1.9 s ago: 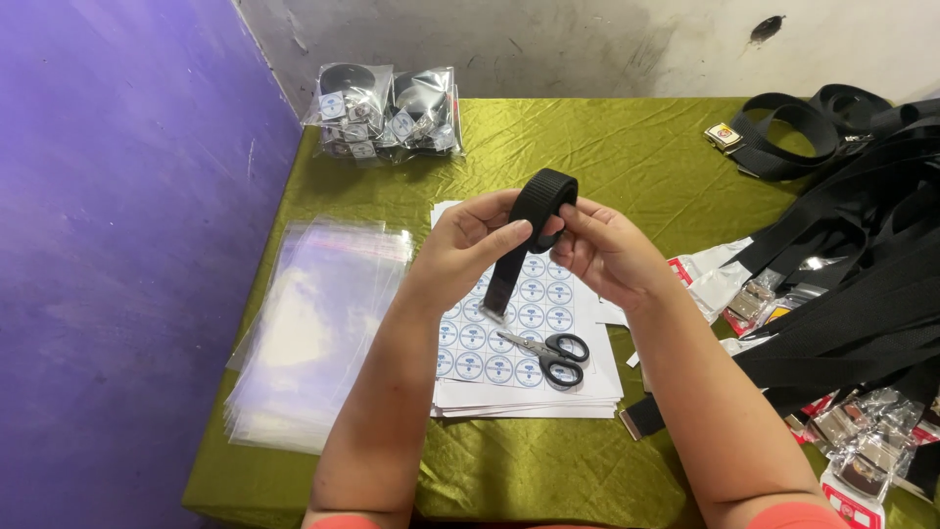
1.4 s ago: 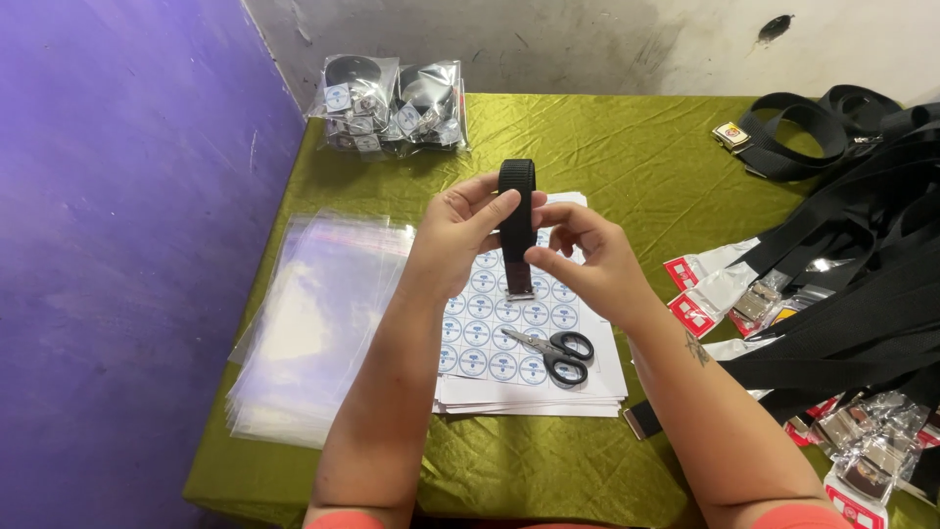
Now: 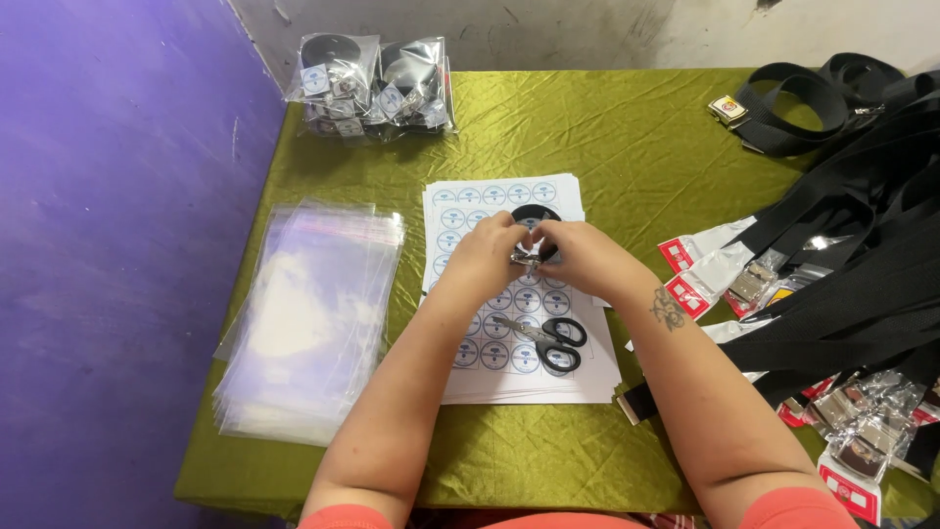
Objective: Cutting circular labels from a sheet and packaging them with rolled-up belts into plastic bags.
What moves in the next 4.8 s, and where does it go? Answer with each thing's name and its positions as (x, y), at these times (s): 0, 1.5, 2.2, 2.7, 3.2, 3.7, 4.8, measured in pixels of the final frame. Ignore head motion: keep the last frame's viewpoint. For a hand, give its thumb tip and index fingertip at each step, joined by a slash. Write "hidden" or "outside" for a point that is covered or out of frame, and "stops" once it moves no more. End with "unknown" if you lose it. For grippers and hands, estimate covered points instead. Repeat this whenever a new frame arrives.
clear plastic bag: (313, 316) (438, 208) (466, 223) (470, 207) (479, 190) (465, 194) (470, 192)
left hand: (517, 271)/(523, 251) (466, 227)/(467, 218) (520, 238)/(503, 232) (544, 223)/(495, 208) (476, 226)/(493, 217) (484, 231)/(501, 200) (483, 220)/(500, 210)
right hand: (539, 274)/(533, 246) (498, 251)/(500, 225) (518, 242)/(513, 236) (516, 240)/(515, 236) (533, 220)/(530, 219) (555, 256)/(551, 227) (545, 260)/(546, 246)

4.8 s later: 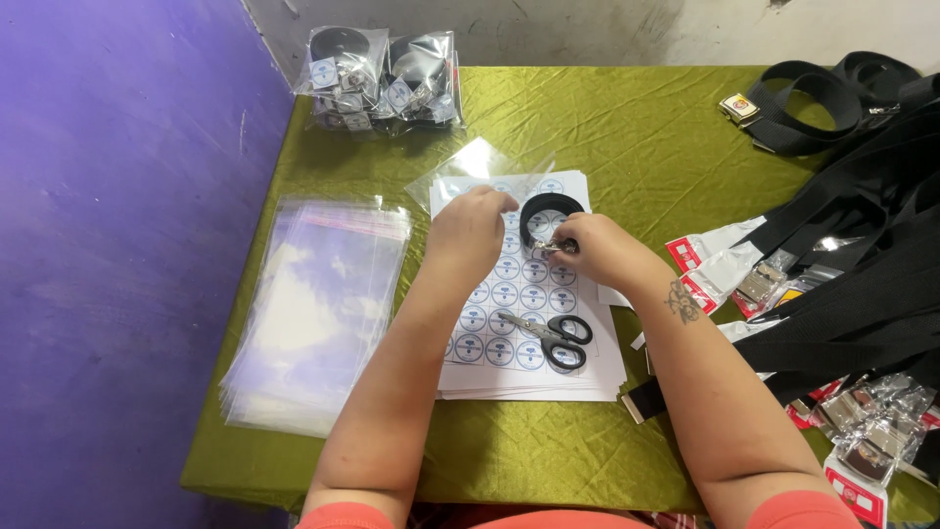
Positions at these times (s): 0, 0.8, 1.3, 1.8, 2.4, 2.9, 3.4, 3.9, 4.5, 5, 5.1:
black webbing belt with metal buckle: (551, 223) (591, 234) (561, 249) (575, 247) (596, 221) (601, 202) (612, 192) (638, 190) (600, 211) (601, 222) (602, 224)
clear plastic bag: (482, 188) (489, 195) (487, 191) (484, 194) (498, 191) (506, 158) (526, 145) (549, 120) (535, 176) (544, 192) (549, 194)
left hand: (492, 216)/(510, 206) (527, 267)/(526, 240) (516, 261)/(529, 225) (524, 236)/(541, 204) (541, 227)/(561, 206) (572, 244)/(597, 211) (590, 253)/(619, 211) (500, 198)/(443, 177) (524, 199)/(534, 187) (559, 214)/(561, 214) (564, 218)/(566, 217)
right hand: (553, 258)/(554, 243) (607, 270)/(599, 256) (566, 289)/(566, 280) (564, 287)/(565, 278) (573, 261)/(570, 249) (567, 259)/(574, 252) (580, 253)/(581, 239) (583, 245)/(593, 228) (570, 253)/(575, 233) (576, 248)/(590, 236) (579, 248)/(594, 234)

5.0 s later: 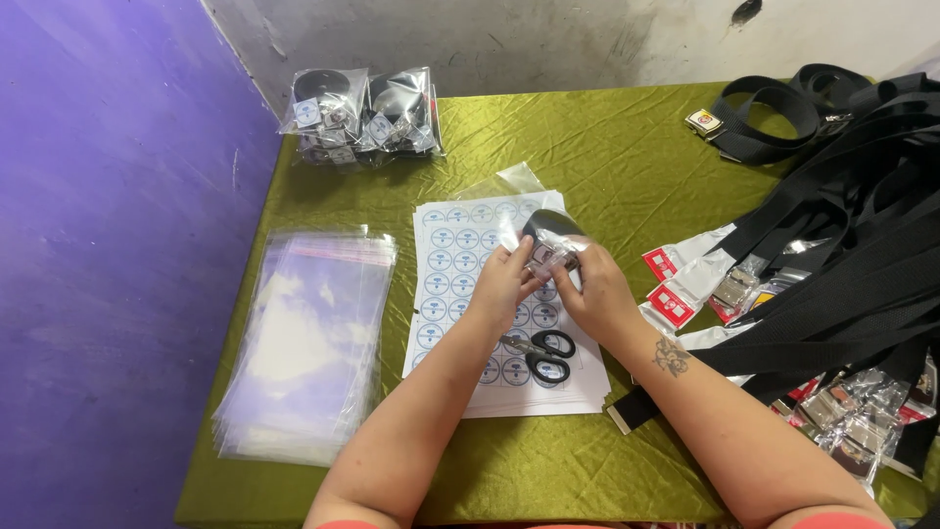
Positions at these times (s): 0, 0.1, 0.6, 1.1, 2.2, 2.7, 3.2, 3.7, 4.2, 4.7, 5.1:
black webbing belt with metal buckle: (552, 241) (554, 242) (557, 238) (561, 243) (546, 234) (559, 231) (541, 224) (559, 221) (543, 207) (541, 203) (534, 210)
clear plastic bag: (517, 213) (521, 214) (528, 216) (545, 224) (535, 231) (556, 242) (548, 231) (560, 238) (559, 227) (554, 217) (553, 221)
left hand: (532, 234)/(537, 233) (537, 237)/(541, 236) (527, 230)/(523, 229) (543, 244)/(546, 238) (531, 233)/(535, 239) (566, 256)/(566, 256) (519, 235)/(528, 223) (558, 249)/(558, 245) (546, 246)/(543, 244) (536, 240)/(549, 224) (541, 249)/(551, 221)
right hand: (549, 265)/(563, 252) (552, 265)/(566, 250) (549, 263)/(571, 255) (544, 269)/(557, 242) (535, 277)/(534, 244) (549, 267)/(546, 236) (543, 270)/(540, 243) (552, 263)/(556, 242) (559, 259)/(556, 234) (555, 268)/(563, 238) (553, 266)/(575, 221)

